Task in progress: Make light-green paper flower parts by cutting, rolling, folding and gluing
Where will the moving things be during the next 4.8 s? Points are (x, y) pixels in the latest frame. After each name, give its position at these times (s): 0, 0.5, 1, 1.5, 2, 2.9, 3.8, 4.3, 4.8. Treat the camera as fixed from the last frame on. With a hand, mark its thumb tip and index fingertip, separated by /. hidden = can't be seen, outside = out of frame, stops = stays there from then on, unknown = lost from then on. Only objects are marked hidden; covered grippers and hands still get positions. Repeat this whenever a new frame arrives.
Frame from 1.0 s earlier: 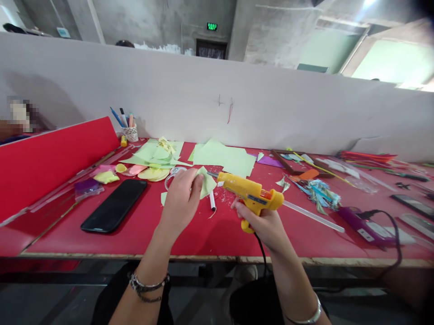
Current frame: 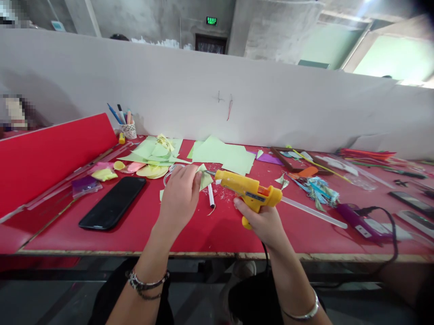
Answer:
yellow hot glue gun: (248, 190) (248, 191) (248, 191) (248, 191) (244, 192) (253, 191) (304, 186) (282, 176) (276, 184)
light-green paper petal piece: (205, 177) (203, 176) (202, 176) (202, 176) (199, 176) (210, 170) (220, 187) (226, 202) (219, 209)
left hand: (200, 174)/(199, 184) (199, 173)/(199, 184) (199, 173)/(196, 186) (199, 173)/(197, 186) (194, 172)/(193, 183) (203, 176)/(196, 191) (209, 192)/(214, 190) (215, 201)/(220, 204) (210, 207)/(215, 211)
right hand: (234, 199)/(232, 200) (234, 198)/(231, 194) (235, 199)/(232, 195) (234, 199)/(232, 196) (231, 201)/(230, 194) (236, 200)/(235, 200) (286, 190)/(288, 196) (275, 174)/(273, 173) (287, 188)/(289, 193)

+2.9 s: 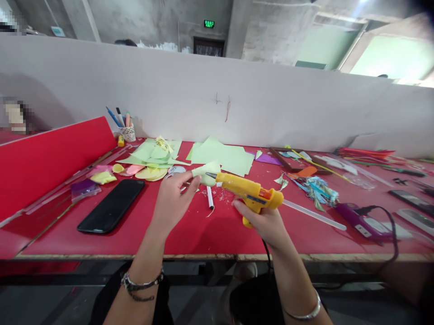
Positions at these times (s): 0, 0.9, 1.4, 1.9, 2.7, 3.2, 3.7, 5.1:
yellow hot glue gun: (249, 192) (301, 186) (280, 177) (275, 184) stops
light-green paper petal piece: (207, 172) (219, 189) (223, 204) (216, 212) (203, 221) stops
roll of white double-sided tape: (174, 183) (174, 183) (174, 183) (174, 183) (174, 183) (175, 186) (180, 180) (200, 188)
left hand: (201, 178)/(194, 193) (207, 194)/(212, 192) (213, 203)/(219, 205) (208, 209)/(214, 212) (177, 197)/(178, 193) (168, 197)/(170, 182) (182, 188)/(181, 177) (197, 202)/(200, 208)
right hand: (234, 202)/(233, 201) (285, 190)/(287, 196) (274, 174)/(272, 174) (286, 188)/(288, 194) (224, 200)/(221, 204) (186, 189)/(182, 192) (190, 182)/(189, 180) (204, 200)/(195, 203)

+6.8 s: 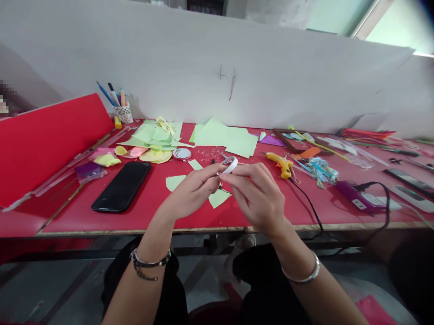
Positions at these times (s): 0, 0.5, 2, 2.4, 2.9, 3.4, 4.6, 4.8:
roll of white double-sided tape: (229, 166) (182, 174) (182, 180) stops
short white tape strip: hidden (246, 165) (230, 196) (229, 196) (239, 181) (222, 203) hidden hidden
left hand: (220, 176)/(228, 182) (190, 177)/(190, 177) (219, 209)/(216, 212) (221, 214)/(223, 199) (218, 221)/(224, 208) (216, 217)/(223, 210) (215, 215)/(219, 211) (215, 215)/(219, 211)
right hand: (232, 183)/(216, 182) (256, 171)/(252, 157) (230, 198)/(234, 203) (229, 198)/(233, 203) (242, 184)/(242, 180) (227, 199)/(218, 198) (224, 204)/(217, 199) (224, 205)/(218, 202)

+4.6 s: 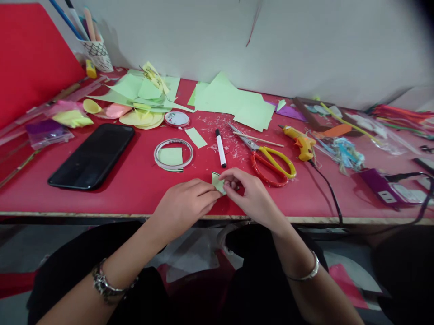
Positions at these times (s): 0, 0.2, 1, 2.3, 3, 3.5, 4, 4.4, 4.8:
light-green paper petal piece: (219, 183) (219, 183) (222, 184) (240, 179) (245, 183) (246, 182) (245, 187) (241, 187) (237, 188)
left hand: (214, 201)/(219, 195) (215, 201)/(220, 196) (215, 201)/(218, 198) (230, 183)/(228, 190) (241, 174)/(240, 176) (252, 174)/(247, 175) (252, 178)/(247, 182) (249, 177)/(245, 181) (243, 177)/(243, 179)
right hand: (227, 187)/(219, 181) (227, 188)/(220, 185) (228, 188)/(223, 186) (250, 168)/(250, 164) (250, 175)/(243, 175) (254, 176)/(248, 179) (254, 180)/(250, 182) (250, 176)/(244, 179) (247, 181)/(242, 182)

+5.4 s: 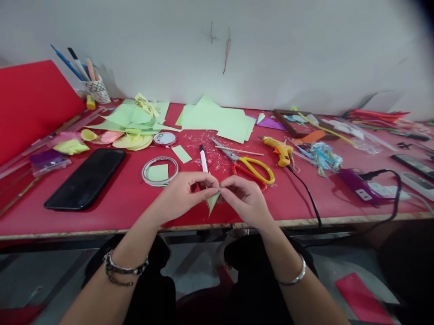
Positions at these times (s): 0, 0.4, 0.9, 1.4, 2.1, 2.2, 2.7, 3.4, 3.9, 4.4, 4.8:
light-green paper petal piece: (212, 201) (217, 175) (189, 159) (174, 170) (202, 159) (209, 162) (219, 177) (225, 202) (218, 192) (216, 187) (216, 185)
short white tape strip: hidden (234, 166) (155, 126) hidden hidden hidden hidden hidden hidden hidden hidden
left hand: (220, 190)/(218, 194) (203, 167)/(201, 170) (181, 165)/(183, 168) (166, 165)/(169, 169) (190, 170)/(191, 173) (196, 174)/(196, 177) (203, 181)/(214, 167) (222, 196)/(216, 200) (219, 182)/(212, 190) (218, 181)/(216, 186) (216, 181)/(215, 185)
right hand: (221, 191)/(218, 193) (244, 168)/(242, 176) (164, 128)/(163, 132) (138, 109)/(142, 109) (210, 163)/(205, 155) (210, 164)/(208, 164) (237, 168)/(228, 169) (225, 187)/(230, 193) (218, 182)/(224, 183) (215, 180)/(221, 173) (216, 176)/(225, 179)

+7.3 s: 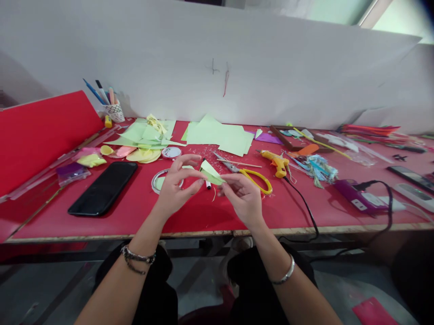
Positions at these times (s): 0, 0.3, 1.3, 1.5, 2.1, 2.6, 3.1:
light-green paper petal piece: (211, 173) (207, 175) (207, 179) (210, 180) (201, 203) (216, 179) (213, 179)
left hand: (202, 179)/(206, 180) (200, 176)/(204, 177) (202, 176)/(204, 178) (204, 177)/(205, 180) (208, 184)/(208, 187) (208, 175)/(214, 172) (213, 179)/(214, 183)
right hand: (223, 185)/(221, 178) (219, 190)/(213, 184) (214, 192)/(216, 187) (213, 195)/(219, 186) (212, 211)/(209, 207) (219, 189)/(222, 189) (216, 190)/(220, 182)

